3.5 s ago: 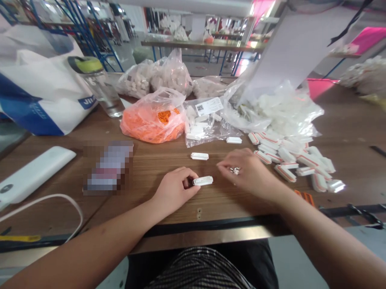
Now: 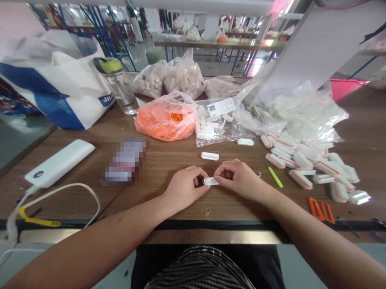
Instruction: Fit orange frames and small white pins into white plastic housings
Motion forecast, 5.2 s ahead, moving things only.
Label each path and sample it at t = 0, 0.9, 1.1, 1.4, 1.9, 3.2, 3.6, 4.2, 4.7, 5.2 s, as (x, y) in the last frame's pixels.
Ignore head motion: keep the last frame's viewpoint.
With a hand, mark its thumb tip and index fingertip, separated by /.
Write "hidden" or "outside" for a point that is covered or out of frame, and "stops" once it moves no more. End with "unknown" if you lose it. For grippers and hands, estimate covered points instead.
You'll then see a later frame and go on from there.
right hand: (216, 177)/(218, 182) (229, 170)/(226, 177) (254, 166)/(252, 170) (254, 168)/(253, 174) (237, 171)/(236, 175) (218, 180)/(218, 187) (264, 170)/(263, 176) (263, 171)/(266, 177) (262, 171)/(264, 176) (262, 170)/(263, 174)

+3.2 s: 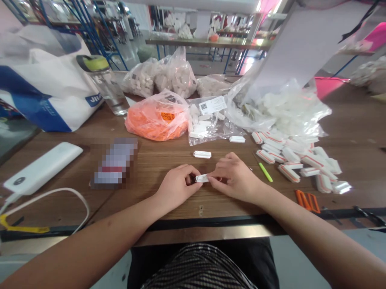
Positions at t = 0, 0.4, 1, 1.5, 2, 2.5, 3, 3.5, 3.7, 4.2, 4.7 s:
right hand: (210, 178)/(211, 185) (255, 167)/(254, 172) (254, 167)/(257, 173) (253, 168)/(255, 172) (253, 167)/(254, 171) (211, 176)/(213, 179) (212, 176)/(210, 181) (212, 179)/(217, 187) (228, 165)/(225, 170) (242, 166)/(242, 170) (246, 165)/(244, 167)

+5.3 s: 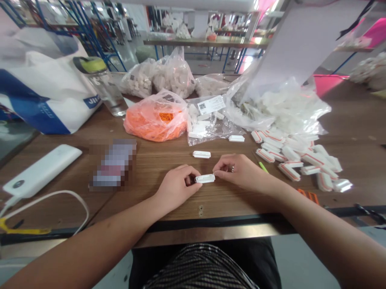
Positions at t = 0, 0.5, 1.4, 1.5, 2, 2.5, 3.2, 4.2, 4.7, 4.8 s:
right hand: (217, 172)/(216, 177) (212, 175)/(211, 180) (240, 164)/(238, 166) (239, 163)/(235, 166) (235, 165)/(237, 168) (213, 173)/(215, 177) (214, 174)/(216, 178) unknown

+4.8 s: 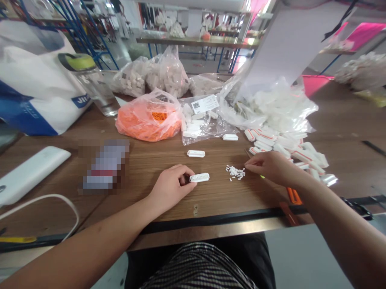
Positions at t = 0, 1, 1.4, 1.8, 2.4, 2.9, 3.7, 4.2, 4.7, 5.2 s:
right hand: (250, 167)/(250, 172) (205, 176)/(205, 180) (203, 177)/(204, 181) (204, 180)/(203, 184) (234, 164)/(233, 167) (236, 162)/(235, 166) (216, 170)/(216, 174) (206, 175)/(204, 180) (204, 176)/(203, 181) (211, 174)/(209, 179)

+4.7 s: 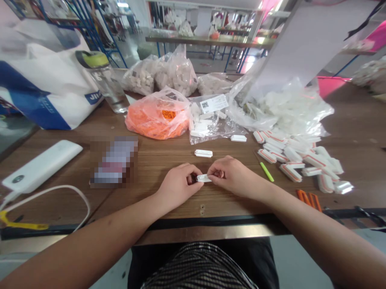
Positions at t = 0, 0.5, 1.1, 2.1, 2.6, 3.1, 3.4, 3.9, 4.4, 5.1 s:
right hand: (211, 175)/(210, 181) (220, 174)/(216, 179) (239, 164)/(239, 170) (214, 174)/(215, 180) (218, 177)/(213, 181) unknown

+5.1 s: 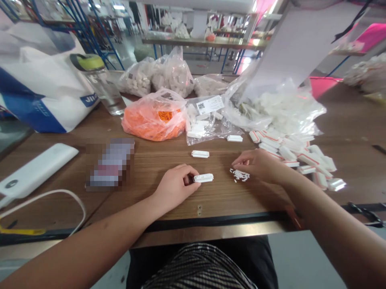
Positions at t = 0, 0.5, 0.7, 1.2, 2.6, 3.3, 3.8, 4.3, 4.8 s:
right hand: (236, 165)/(235, 169) (236, 164)/(235, 168) (233, 166)/(232, 169) (216, 173)/(218, 178) (233, 168)/(232, 172) (218, 174)/(219, 179) (213, 176)/(214, 180) (232, 166)/(228, 169) (244, 167)/(242, 171)

